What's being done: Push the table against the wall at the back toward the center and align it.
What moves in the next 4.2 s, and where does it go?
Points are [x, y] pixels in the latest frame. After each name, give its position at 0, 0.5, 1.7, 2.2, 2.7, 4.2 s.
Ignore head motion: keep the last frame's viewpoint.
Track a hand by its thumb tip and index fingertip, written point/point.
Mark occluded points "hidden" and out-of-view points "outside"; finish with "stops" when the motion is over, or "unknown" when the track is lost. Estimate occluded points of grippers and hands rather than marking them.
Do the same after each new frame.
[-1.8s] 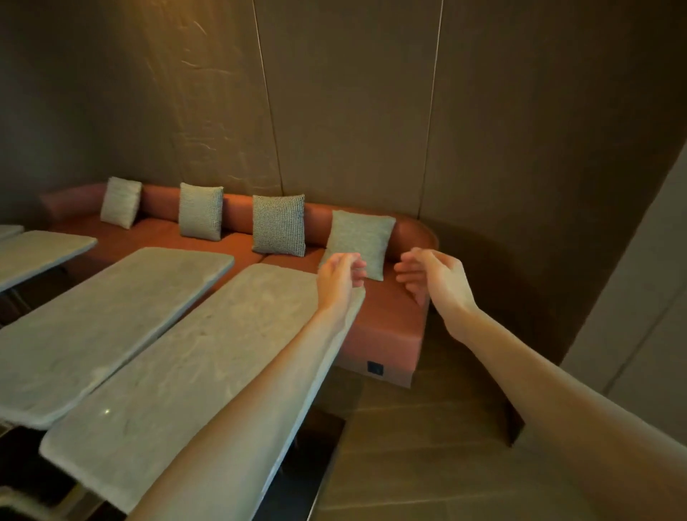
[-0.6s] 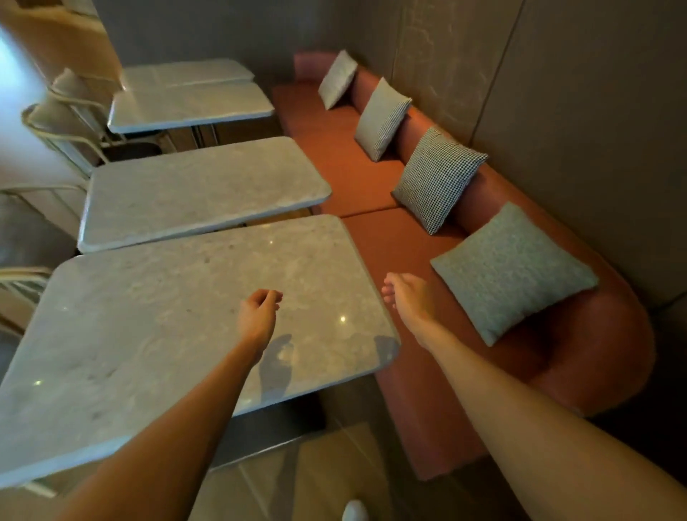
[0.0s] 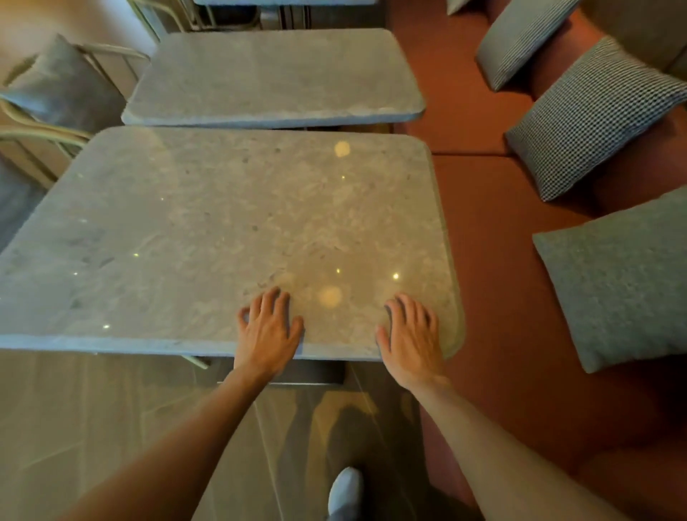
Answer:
grey marble table: [249, 231] [248, 231] [265, 214] [262, 214] [257, 212] [261, 201]
left hand: [302, 316]/[287, 297] [304, 313]/[287, 306] [333, 286]/[314, 284] [335, 285]/[315, 283] [336, 279]/[317, 274] outside/[200, 19]
right hand: [378, 327]/[388, 307] [385, 319]/[395, 307] [410, 284]/[416, 271] [412, 283]/[417, 269] [412, 277]/[416, 263] [391, 53]/[379, 56]

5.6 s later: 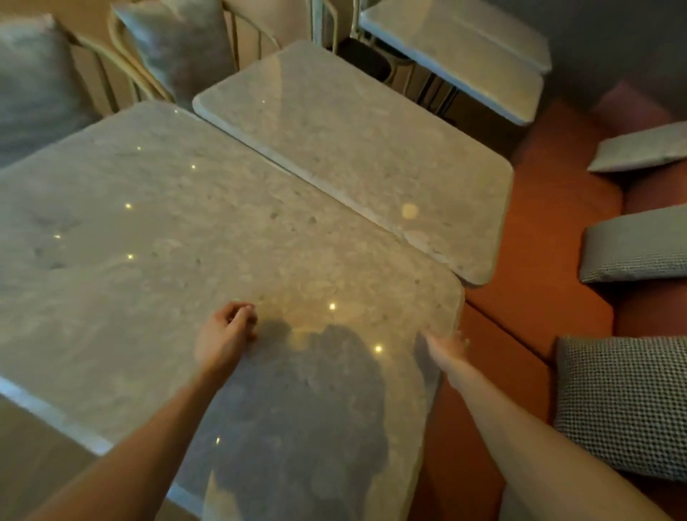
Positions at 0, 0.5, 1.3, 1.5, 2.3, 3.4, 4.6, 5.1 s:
grey marble table: [220, 285] [220, 285] [250, 309] [259, 301] [276, 310] [274, 318] [284, 284] [284, 284]
left hand: [252, 310]/[261, 316] [248, 341]/[256, 338] [237, 432]/[253, 429] [287, 468]/[301, 462] [393, 456]/[391, 436] [416, 470]/[418, 450] [353, 419]/[369, 410] [249, 340]/[260, 340]
right hand: [425, 329]/[446, 333] [307, 298]/[302, 282] [427, 340]/[415, 357] [428, 342]/[412, 361] [438, 346]/[415, 358] [449, 357]/[429, 366] [415, 360]/[425, 376] [282, 338]/[279, 344]

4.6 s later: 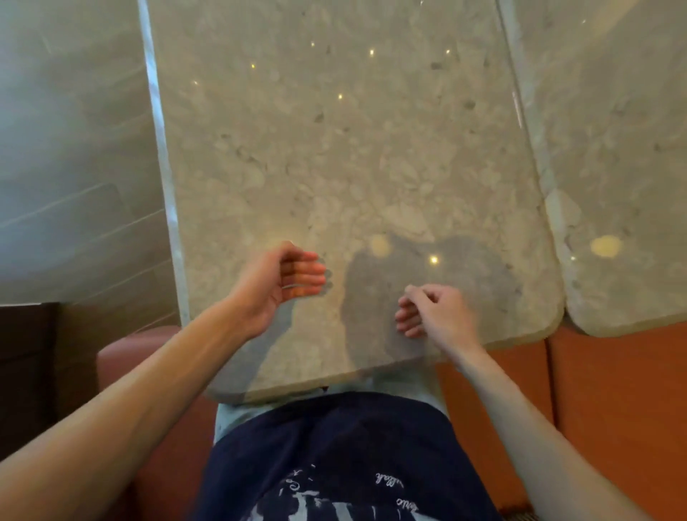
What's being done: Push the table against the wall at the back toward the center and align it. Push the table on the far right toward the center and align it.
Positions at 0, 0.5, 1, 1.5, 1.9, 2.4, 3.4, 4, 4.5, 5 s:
left hand: [301, 256]/[318, 263] [289, 117]/[295, 122] [258, 128]/[261, 136] outside outside unknown
right hand: [408, 290]/[400, 309] [316, 145]/[311, 149] [296, 145]/[286, 142] outside outside outside unknown

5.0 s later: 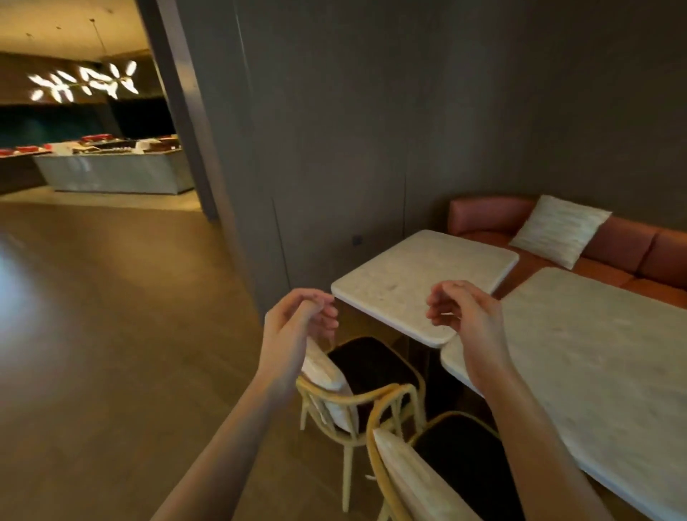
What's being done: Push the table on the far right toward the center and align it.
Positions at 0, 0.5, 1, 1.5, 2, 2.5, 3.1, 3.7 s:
left hand: [317, 301]/[333, 302] [199, 226]/[206, 226] [254, 193]/[257, 193] [295, 173]/[297, 173] [342, 162]/[341, 162] [395, 172]/[395, 174] [424, 214]/[426, 218] [428, 234]/[438, 235]
right hand: [447, 285]/[429, 293] [264, 222]/[260, 224] [286, 189]/[285, 194] [320, 172]/[318, 174] [351, 165]/[351, 168] [401, 184]/[400, 185] [406, 219]/[407, 224] [416, 241]/[419, 245]

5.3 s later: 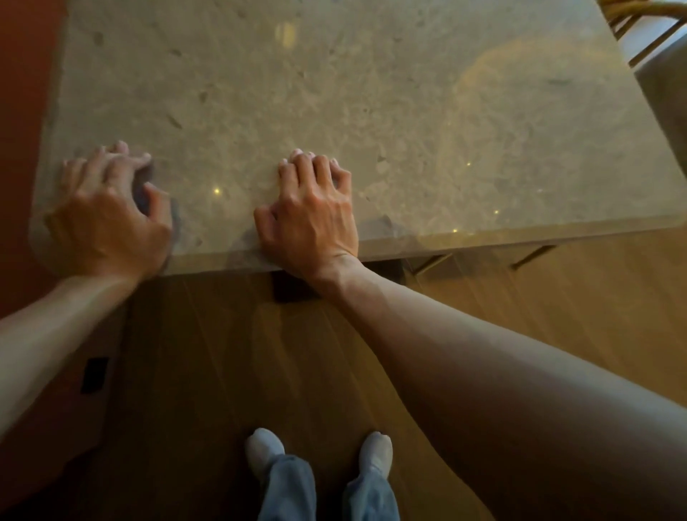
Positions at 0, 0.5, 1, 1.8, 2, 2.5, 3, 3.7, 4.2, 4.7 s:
grey marble table: [343, 91] [335, 83] [342, 78] [384, 61] [412, 66] [421, 82] [419, 83] [409, 77] stops
left hand: [146, 181]/[142, 157] [120, 156]/[124, 126] [124, 163]/[117, 143] [570, 206]/[555, 172] [600, 196]/[585, 154] [601, 196]/[575, 159] [603, 187]/[578, 151] unknown
right hand: [269, 204]/[288, 177] [253, 185]/[273, 163] [252, 187]/[272, 156] [637, 200]/[631, 178] [645, 194]/[640, 167] [642, 192]/[637, 168] [646, 182]/[639, 157] unknown

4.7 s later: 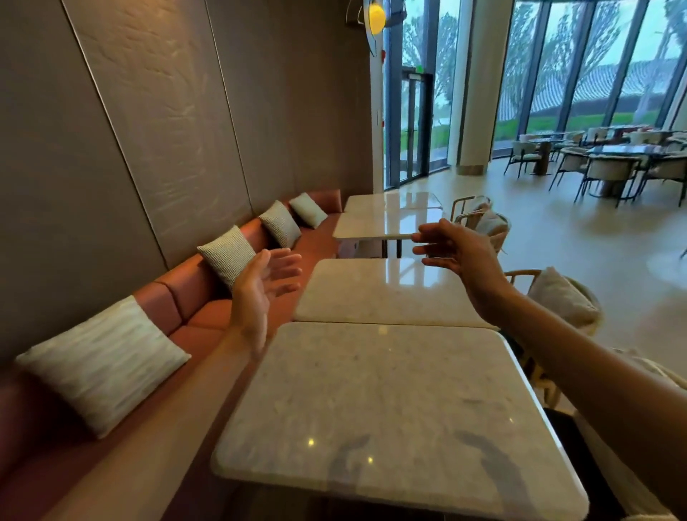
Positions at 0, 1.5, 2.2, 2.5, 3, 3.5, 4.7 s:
grey marble table: [392, 397] [392, 397] [392, 397] [392, 397] [396, 401] [400, 405] [413, 413]
left hand: [265, 253]/[292, 255] [510, 341]/[519, 341] [591, 430]/[587, 444] [560, 432]/[554, 446] [542, 424]/[540, 426] [540, 427]/[539, 426] [549, 427]/[545, 428]
right hand: [440, 218]/[417, 231] [564, 300]/[556, 311] [567, 376]/[563, 384] [533, 371]/[527, 377] [504, 362]/[499, 371] [508, 362]/[505, 369] [516, 362]/[511, 370]

